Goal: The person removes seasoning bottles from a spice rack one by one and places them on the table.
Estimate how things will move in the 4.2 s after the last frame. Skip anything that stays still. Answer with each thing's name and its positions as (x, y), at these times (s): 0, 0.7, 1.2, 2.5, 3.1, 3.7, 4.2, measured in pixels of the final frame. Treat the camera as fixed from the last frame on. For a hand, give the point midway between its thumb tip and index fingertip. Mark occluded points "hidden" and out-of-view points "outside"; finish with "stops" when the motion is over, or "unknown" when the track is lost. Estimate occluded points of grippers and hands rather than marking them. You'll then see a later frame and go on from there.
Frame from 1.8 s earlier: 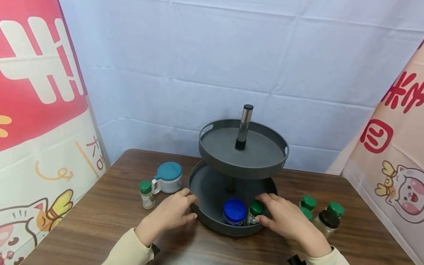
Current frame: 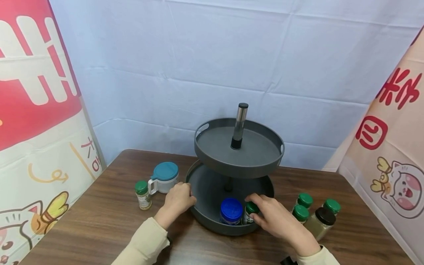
green-capped seasoning bottle: (250, 213) (249, 214) (249, 213) (269, 208) (290, 223) (316, 244) (340, 249)
right hand: (251, 209) (250, 209) (250, 208) (272, 201) (292, 215) (320, 236) (341, 243)

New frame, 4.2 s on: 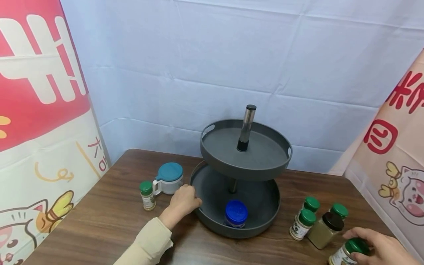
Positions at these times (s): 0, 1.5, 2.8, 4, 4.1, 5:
green-capped seasoning bottle: (347, 255) (353, 243) (359, 241) stops
right hand: (349, 248) (356, 235) (352, 230) (304, 220) (299, 219) (273, 220)

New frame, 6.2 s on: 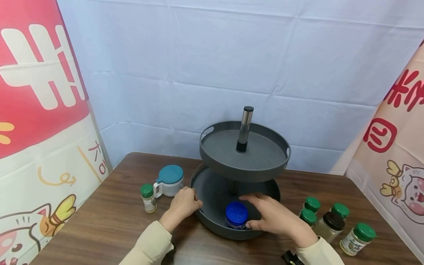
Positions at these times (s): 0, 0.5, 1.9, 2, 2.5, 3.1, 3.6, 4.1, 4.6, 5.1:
blue-lidded jar: (237, 216) (237, 216) (234, 217) (234, 217) (234, 217) (236, 215) (240, 213) (250, 216) (262, 231) (279, 239)
right hand: (247, 211) (235, 212) (232, 217) (232, 217) (233, 218) (236, 212) (239, 209) (248, 212) (258, 227) (276, 238)

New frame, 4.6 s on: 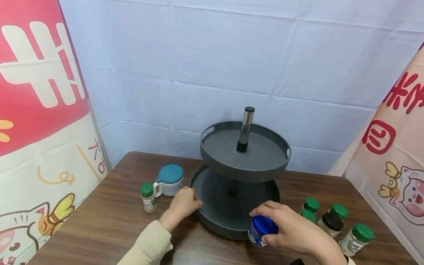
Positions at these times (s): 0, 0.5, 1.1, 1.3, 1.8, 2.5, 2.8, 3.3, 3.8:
blue-lidded jar: (262, 231) (279, 240) (284, 245) (284, 244) (284, 244) (284, 243) (283, 244) (284, 243) (288, 243)
left hand: (200, 203) (200, 203) (200, 203) (201, 202) (200, 202) (200, 202) (200, 202) (201, 202) (204, 195)
right hand: (258, 227) (276, 238) (284, 244) (284, 244) (285, 243) (285, 243) (285, 244) (283, 241) (287, 217)

